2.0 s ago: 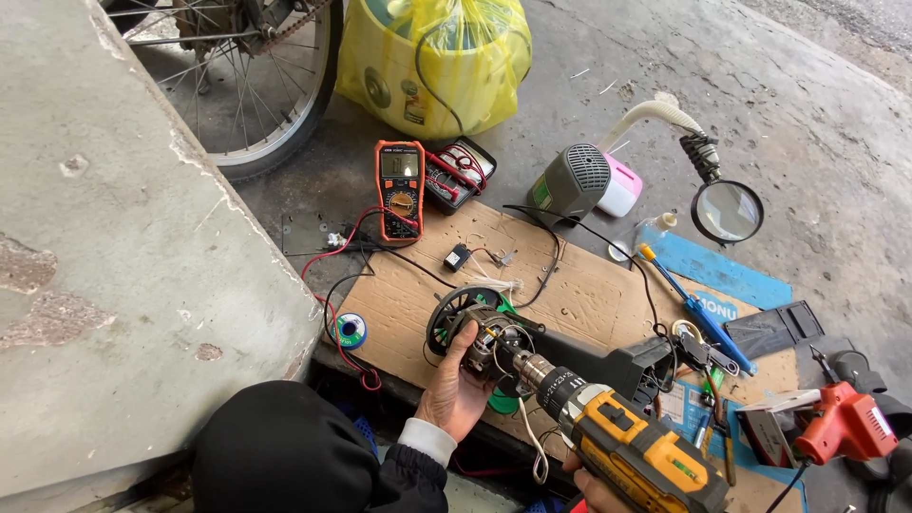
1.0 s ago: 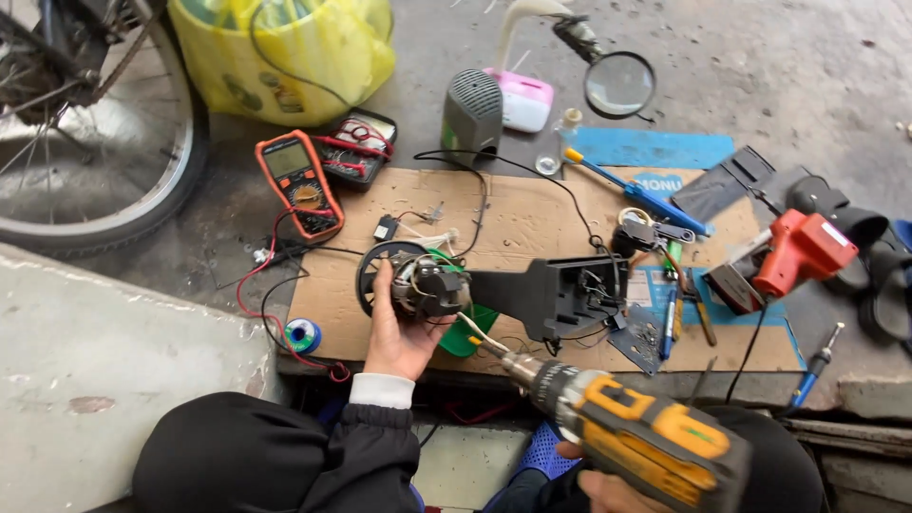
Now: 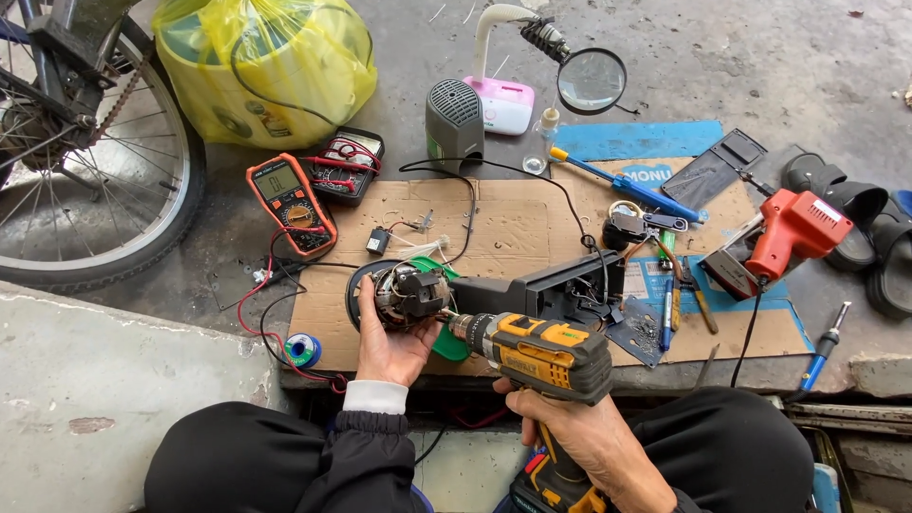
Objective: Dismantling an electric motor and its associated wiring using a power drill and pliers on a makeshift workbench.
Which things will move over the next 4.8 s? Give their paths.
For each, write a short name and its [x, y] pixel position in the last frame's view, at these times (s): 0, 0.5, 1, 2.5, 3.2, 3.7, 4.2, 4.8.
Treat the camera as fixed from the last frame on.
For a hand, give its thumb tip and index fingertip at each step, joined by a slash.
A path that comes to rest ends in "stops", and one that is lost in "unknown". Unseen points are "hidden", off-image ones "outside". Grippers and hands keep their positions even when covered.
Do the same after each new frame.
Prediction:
yellow and black cordless drill: [544, 359] [541, 359] [533, 344] hidden [542, 398] [550, 403] [542, 401] [507, 417]
fan motor on dark plastic stand: [413, 296] [414, 298] [421, 296] [424, 305] [424, 308] [422, 308] [423, 308] [425, 314]
left hand: [365, 279]/[406, 283] [364, 281]/[406, 282] [375, 278]/[419, 283] [367, 290]/[410, 280] [369, 294]/[414, 285] stops
right hand: [511, 394]/[519, 425] [510, 394]/[497, 382] [524, 379]/[500, 345] unknown

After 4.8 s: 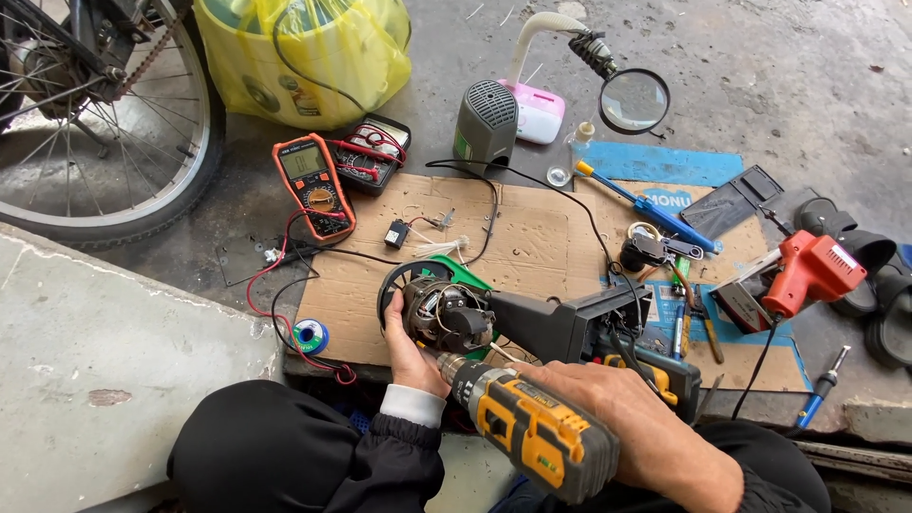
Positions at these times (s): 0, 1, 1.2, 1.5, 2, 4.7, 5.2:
yellow and black cordless drill: [539, 430] [525, 440] [528, 445] [523, 440] [527, 435] [587, 413] [589, 414]
left hand: [396, 293]/[435, 287] [395, 294]/[431, 285] [391, 297]/[431, 289] [386, 300]/[430, 295] [391, 303]/[428, 295] [408, 278]/[438, 281] [405, 277]/[433, 278]
right hand: [531, 442]/[502, 371] [531, 477]/[520, 369] [523, 499]/[509, 371] [511, 490]/[502, 373] [521, 491]/[500, 367] [571, 414]/[568, 400] [555, 442]/[559, 418]

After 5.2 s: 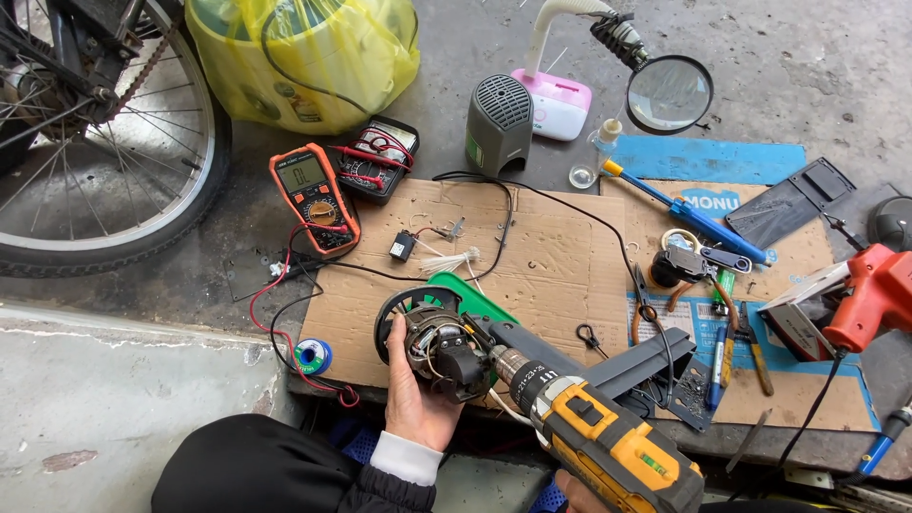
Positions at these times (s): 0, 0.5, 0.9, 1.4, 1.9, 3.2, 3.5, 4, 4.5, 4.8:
yellow and black cordless drill: [613, 445] [630, 434] [626, 427] [630, 424] [640, 419] [635, 429] [643, 413] [648, 413] [580, 433] [576, 435]
right hand: [575, 473]/[579, 447] [574, 459]/[566, 444] [573, 455]/[573, 414] [574, 453]/[578, 405] [576, 452]/[566, 430] [638, 444]/[618, 365] [640, 433]/[625, 369] [652, 423]/[635, 364] [582, 478]/[546, 367] [578, 476]/[544, 372]

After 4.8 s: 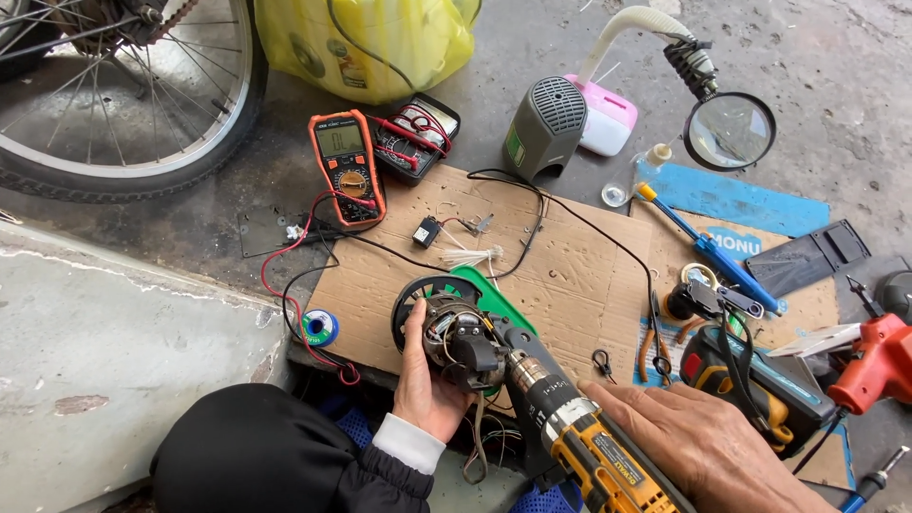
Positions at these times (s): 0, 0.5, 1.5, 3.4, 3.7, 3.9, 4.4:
yellow and black cordless drill: [606, 456] [604, 452] [583, 428] hidden hidden hidden hidden
fan motor on dark plastic stand: [459, 342] [461, 344] [464, 339] [470, 380] [512, 416] [572, 436] [726, 426]
left hand: [417, 301]/[458, 308] [419, 304]/[459, 307] [428, 297]/[474, 308] [432, 344]/[470, 358] [465, 370]/[514, 364] [527, 389]/[566, 382] [733, 376]/[732, 390]
right hand: [605, 497]/[578, 387] [602, 495]/[579, 388] [617, 425]/[584, 391] unknown

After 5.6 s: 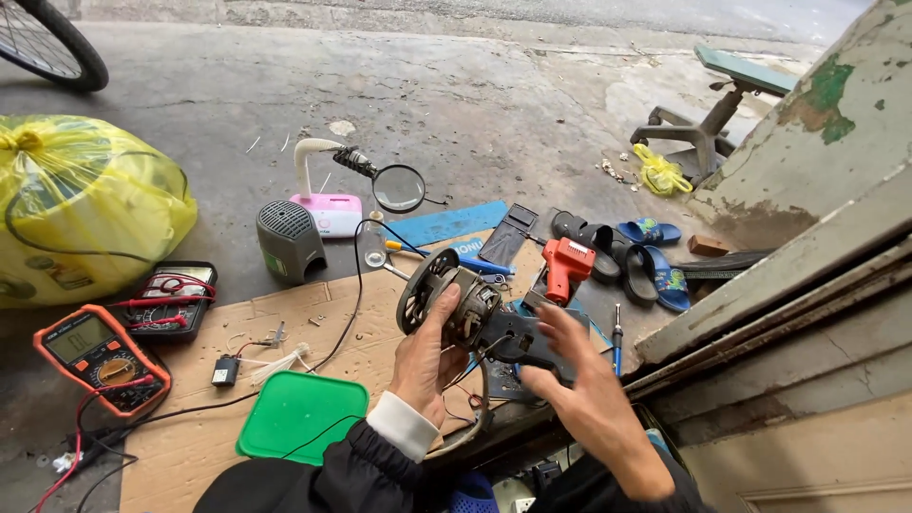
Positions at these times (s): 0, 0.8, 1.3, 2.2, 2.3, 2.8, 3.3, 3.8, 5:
fan motor on dark plastic stand: [473, 311] [458, 291] [422, 269] [400, 268] [397, 268] [368, 288] [376, 292] [398, 293] [409, 289]
black power cord: [358, 299] [358, 299] [358, 299] [358, 299] [358, 299] [358, 299] [358, 299] [320, 292] [362, 280]
left hand: [458, 291]/[459, 303] [458, 279]/[439, 306] [437, 305]/[416, 294] [411, 356]/[414, 386] [414, 363]/[423, 382] [423, 377]/[428, 373] [425, 394]/[427, 384] [346, 344]/[343, 340] [371, 300]/[369, 303]
right hand: [524, 371]/[536, 314] [476, 312]/[486, 287] [447, 278]/[449, 277] [419, 259]/[422, 268] [417, 257]/[420, 266] [390, 276]/[392, 286] [405, 282]/[404, 290] [429, 288]/[427, 301] [435, 280]/[435, 289]

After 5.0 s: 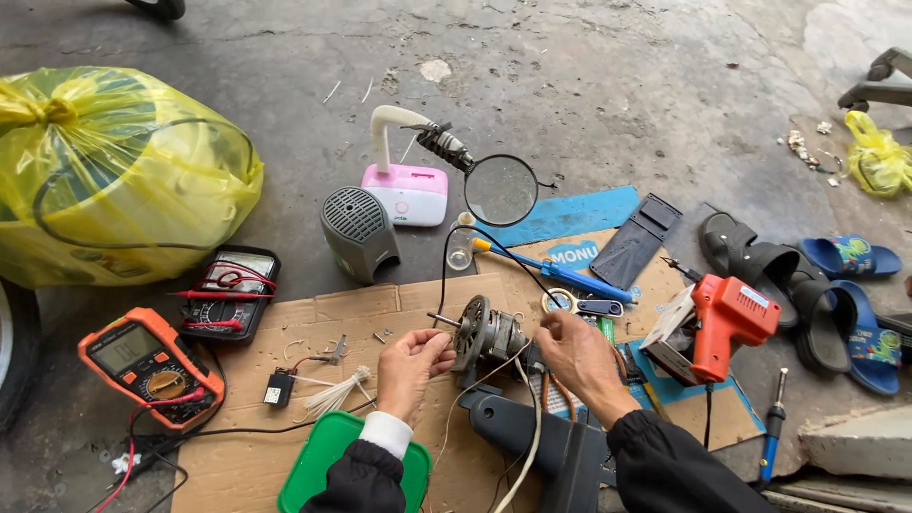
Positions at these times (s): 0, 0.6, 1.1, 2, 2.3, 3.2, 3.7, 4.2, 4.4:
fan motor on dark plastic stand: [496, 335] [474, 333] [461, 346] [473, 348] [472, 348] [463, 344] [487, 339] [500, 344] [501, 342]
left hand: [445, 337]/[443, 337] [443, 340]/[450, 339] [437, 336]/[435, 324] [455, 328]/[439, 305] [453, 327]/[438, 304] [457, 330]/[441, 301] [456, 328]/[449, 303] [455, 329]/[460, 320] [453, 329]/[458, 324]
right hand: [533, 332]/[532, 339] [440, 338]/[438, 348] [459, 319]/[457, 331] [466, 317]/[467, 328] [460, 320]/[461, 331] [464, 330]/[445, 302] [506, 313]/[489, 262] [659, 432]/[668, 410] [627, 398]/[633, 381]

